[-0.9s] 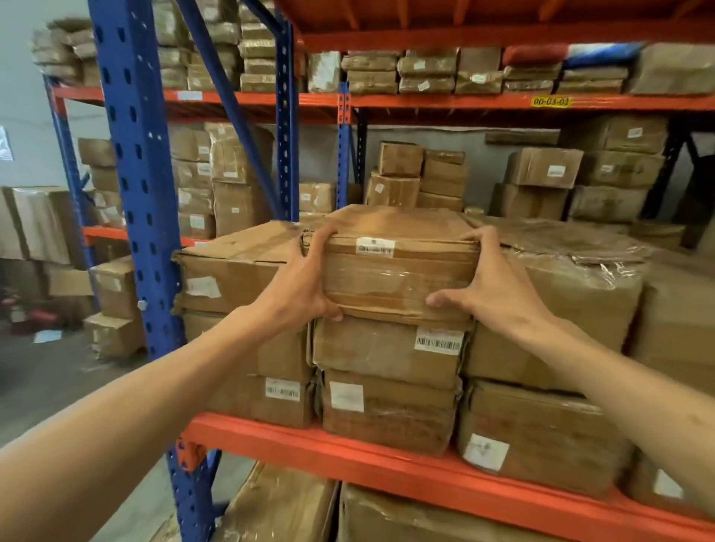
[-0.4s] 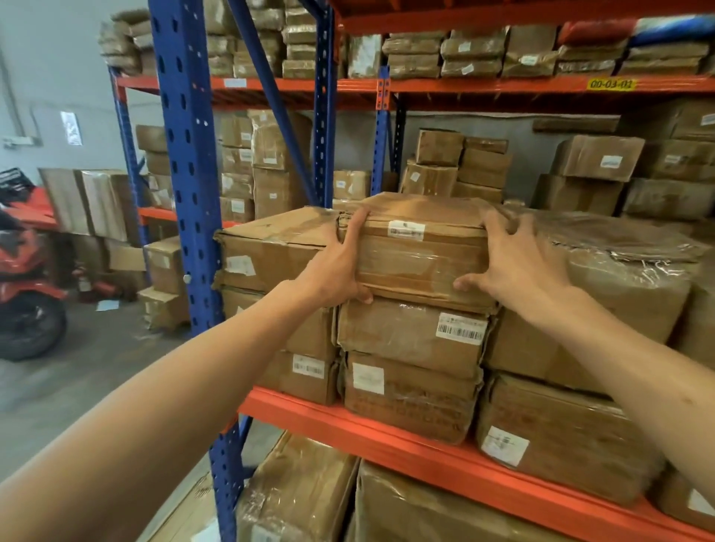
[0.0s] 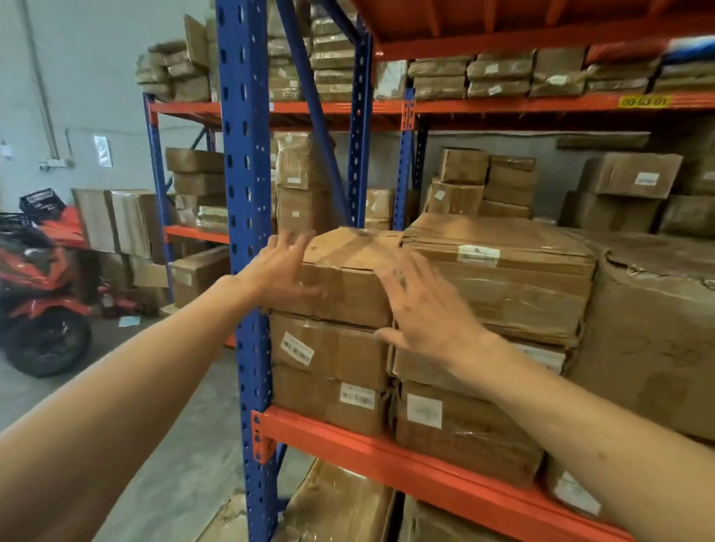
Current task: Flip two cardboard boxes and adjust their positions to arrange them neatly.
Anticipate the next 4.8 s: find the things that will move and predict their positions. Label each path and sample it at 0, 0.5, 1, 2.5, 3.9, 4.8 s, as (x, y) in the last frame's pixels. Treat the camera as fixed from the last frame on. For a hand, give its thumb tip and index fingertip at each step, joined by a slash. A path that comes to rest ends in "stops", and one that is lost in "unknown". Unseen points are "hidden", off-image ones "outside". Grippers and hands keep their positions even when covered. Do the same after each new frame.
small flat cardboard box with white sticker: (337, 279) (327, 275) (325, 264) (332, 227) (326, 208) (323, 215)
left hand: (325, 288)/(311, 232) (286, 312)/(307, 254) (293, 304)/(311, 240) (325, 178)/(272, 219) (358, 188)/(340, 118) (354, 226)/(282, 171)
right hand: (374, 336)/(380, 263) (355, 324)/(355, 247) (348, 313)/(344, 238) (354, 260)/(351, 198) (308, 257)/(366, 213) (343, 188)/(289, 159)

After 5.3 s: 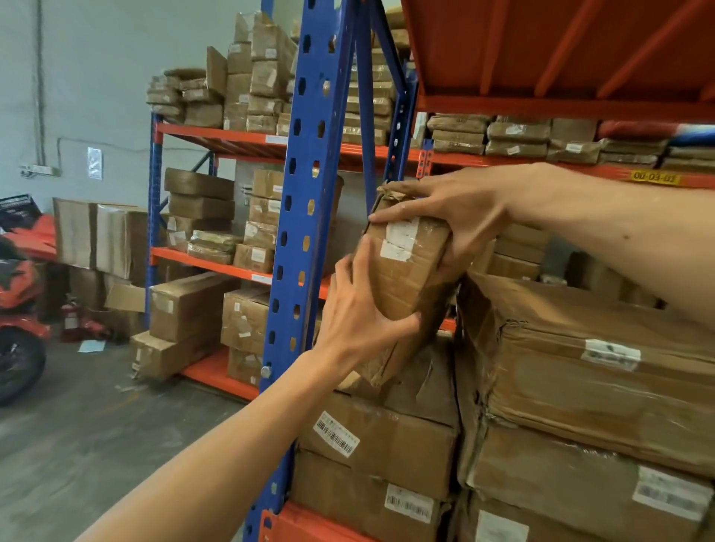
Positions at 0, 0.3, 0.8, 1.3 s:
small flat cardboard box with white sticker: (402, 285) (396, 274) (420, 265) (401, 302)
left hand: (423, 315)/(369, 232) (398, 342)/(363, 254) (375, 315)/(418, 252) (341, 330)/(404, 275)

